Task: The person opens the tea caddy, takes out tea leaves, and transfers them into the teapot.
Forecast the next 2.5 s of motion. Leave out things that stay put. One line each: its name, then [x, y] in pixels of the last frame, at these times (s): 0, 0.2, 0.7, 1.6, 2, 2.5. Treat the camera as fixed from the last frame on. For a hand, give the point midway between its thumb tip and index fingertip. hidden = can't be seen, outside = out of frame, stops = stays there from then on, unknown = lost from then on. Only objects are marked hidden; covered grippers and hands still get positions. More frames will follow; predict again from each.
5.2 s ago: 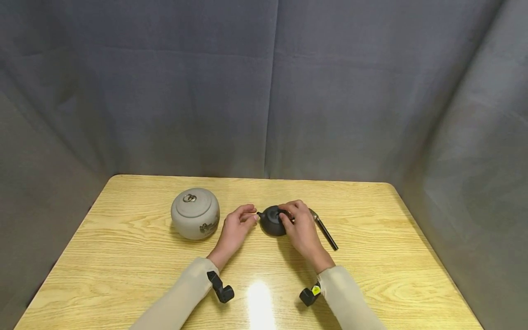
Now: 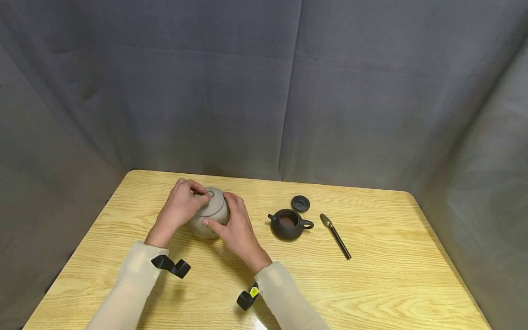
grey tea caddy lid with metal ring: [207, 201] [207, 200] [207, 202] [207, 201] [207, 201] [196, 168]
left hand: [212, 193] [212, 193] [211, 194] [211, 190] [210, 190] [196, 162]

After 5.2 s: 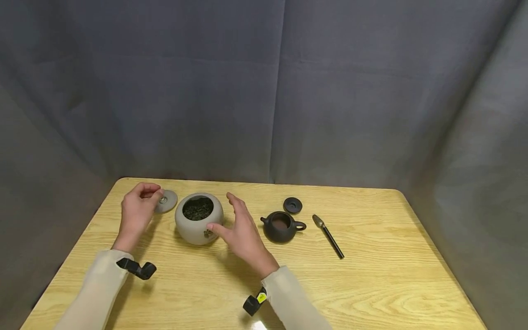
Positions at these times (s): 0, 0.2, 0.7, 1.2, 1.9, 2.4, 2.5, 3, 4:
dark-handled tea scoop: [328, 236] [328, 236] [328, 236] [328, 236] [328, 236] [328, 236] [328, 236] [334, 233] [320, 208]
left hand: [169, 188] [174, 188] [186, 197] [192, 205] [196, 206] stops
right hand: [222, 205] [227, 206] [244, 212] [276, 220] [312, 225] [330, 235] [331, 237] [335, 237] [326, 204]

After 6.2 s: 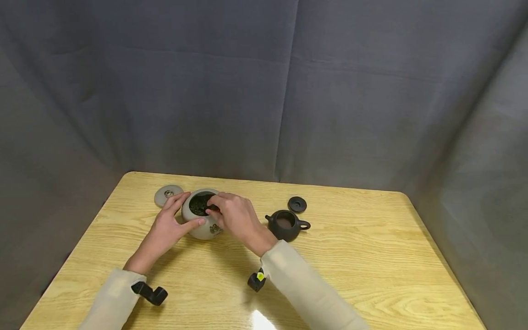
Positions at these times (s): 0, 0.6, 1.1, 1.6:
dark-handled tea scoop: [210, 207] [220, 204] [222, 201] [227, 195]
right hand: [212, 206] [222, 201] [232, 195] [240, 190]

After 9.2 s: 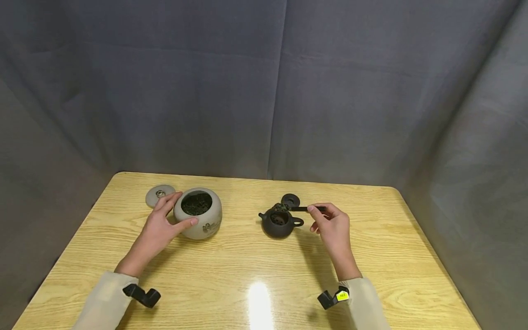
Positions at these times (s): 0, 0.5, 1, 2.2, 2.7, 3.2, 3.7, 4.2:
dark-handled tea scoop: [300, 209] [297, 212] [307, 208] [300, 208] [331, 210] [333, 217] [329, 228] [328, 228]
left hand: [194, 203] [194, 203] [195, 202] [194, 202] [195, 201] [223, 212] [260, 218] [264, 211]
right hand: [307, 205] [303, 209] [313, 204] [307, 207] [333, 210] [335, 220] [332, 236] [331, 237]

